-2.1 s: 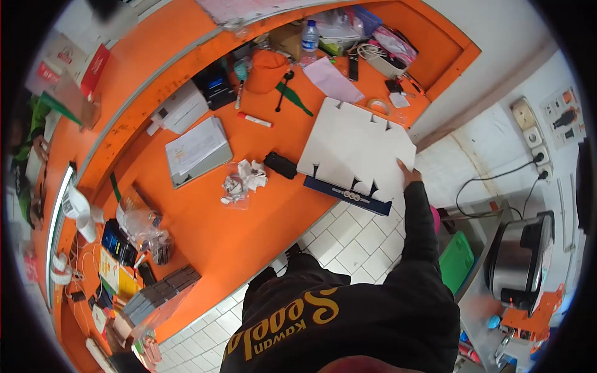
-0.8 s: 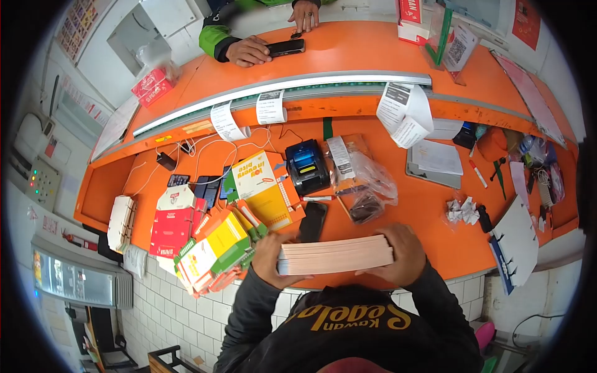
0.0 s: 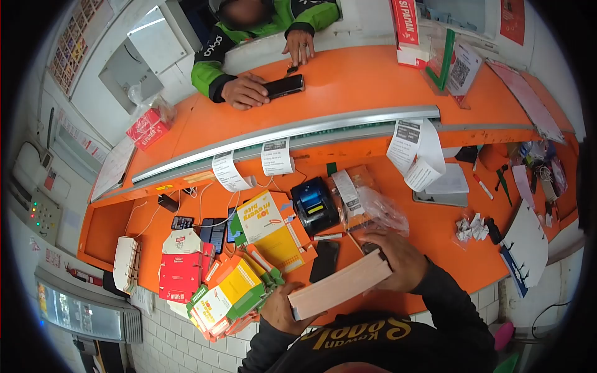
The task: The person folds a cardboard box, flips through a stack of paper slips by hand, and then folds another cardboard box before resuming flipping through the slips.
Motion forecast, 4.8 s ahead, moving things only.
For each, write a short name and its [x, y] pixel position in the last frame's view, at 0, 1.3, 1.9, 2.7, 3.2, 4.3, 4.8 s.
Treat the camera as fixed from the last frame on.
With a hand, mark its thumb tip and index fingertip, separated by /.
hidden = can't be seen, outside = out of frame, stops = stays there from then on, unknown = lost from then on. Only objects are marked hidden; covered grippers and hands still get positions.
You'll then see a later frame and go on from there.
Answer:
stack of pink and gray flat cardboard sheets: [340, 284] [359, 292] [357, 288] [340, 279] [351, 274] [358, 274] [353, 271]
left hand: [325, 312]/[298, 289] [348, 323]/[320, 278] [349, 322]/[326, 289] [334, 318]/[303, 288] [351, 318]/[349, 259] [346, 311]/[341, 273] [339, 304]/[335, 267]
right hand: [363, 293]/[369, 249] [390, 307]/[397, 261] [384, 313]/[398, 257] [373, 297]/[382, 258] [374, 296]/[385, 256] [388, 296]/[409, 263] [390, 297]/[399, 275]

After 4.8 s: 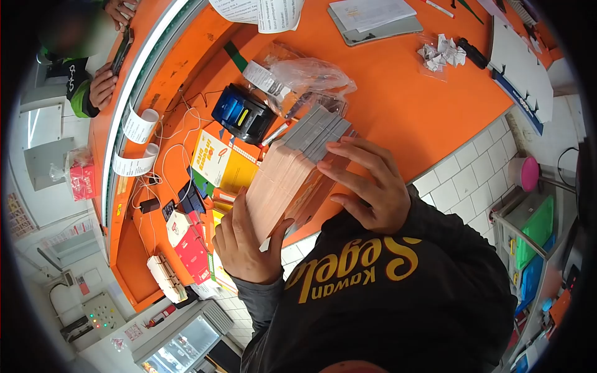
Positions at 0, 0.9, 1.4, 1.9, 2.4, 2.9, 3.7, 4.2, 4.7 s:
right hand: [338, 195]/[323, 166] [331, 211]/[321, 168] [342, 196]/[329, 169] [335, 206]/[324, 171] [336, 208]/[318, 166] [344, 199]/[320, 167] [346, 191]/[325, 167] [343, 191]/[326, 166] [333, 216]/[321, 175]

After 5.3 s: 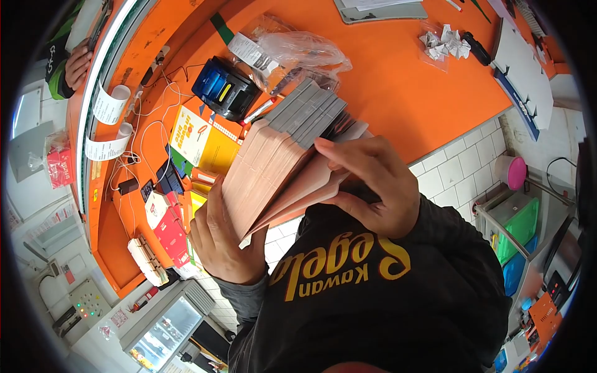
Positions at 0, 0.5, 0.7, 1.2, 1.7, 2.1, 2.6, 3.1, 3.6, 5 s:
right hand: [328, 202]/[316, 158] [329, 200]/[310, 155] [333, 200]/[312, 157] [336, 196]/[313, 158] [333, 197]/[311, 157] [330, 200]/[311, 156] [331, 198]/[313, 159] [337, 188]/[325, 167] [338, 189]/[310, 159] [339, 185]/[316, 156]

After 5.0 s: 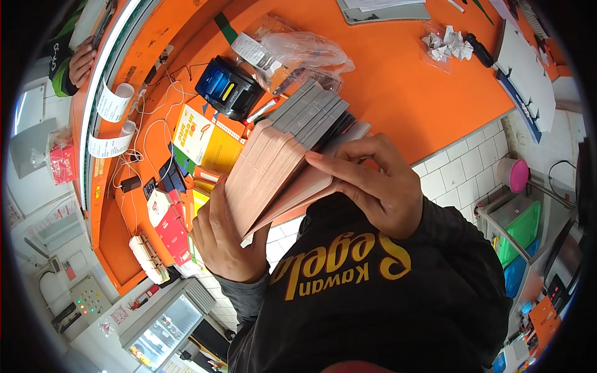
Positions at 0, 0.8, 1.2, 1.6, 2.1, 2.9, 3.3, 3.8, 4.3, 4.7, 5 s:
right hand: [339, 184]/[316, 155] [340, 182]/[324, 159] [338, 187]/[318, 158] [339, 183]/[322, 158] [337, 184]/[316, 160] [337, 183]/[318, 155] [337, 181]/[328, 163] [337, 183]/[318, 162] [338, 181]/[318, 155] [340, 180]/[326, 163] [337, 184]/[316, 155]

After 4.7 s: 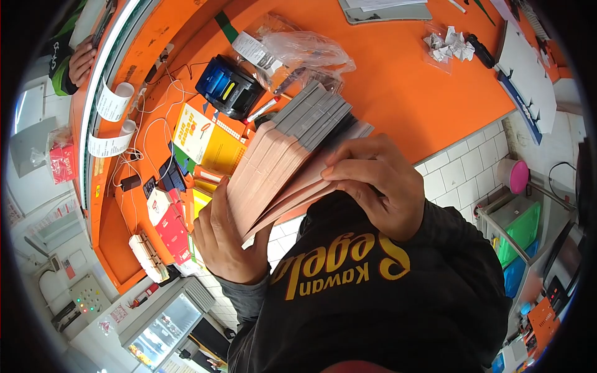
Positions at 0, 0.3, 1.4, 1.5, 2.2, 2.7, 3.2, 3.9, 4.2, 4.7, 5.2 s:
right hand: [341, 181]/[328, 164] [338, 185]/[318, 157] [338, 181]/[323, 161] [338, 183]/[318, 157] [340, 180]/[329, 169] [340, 185]/[325, 160] [336, 187]/[316, 162] [336, 187]/[318, 161] [337, 183]/[326, 166] [336, 185]/[315, 161] [336, 186]/[318, 164]

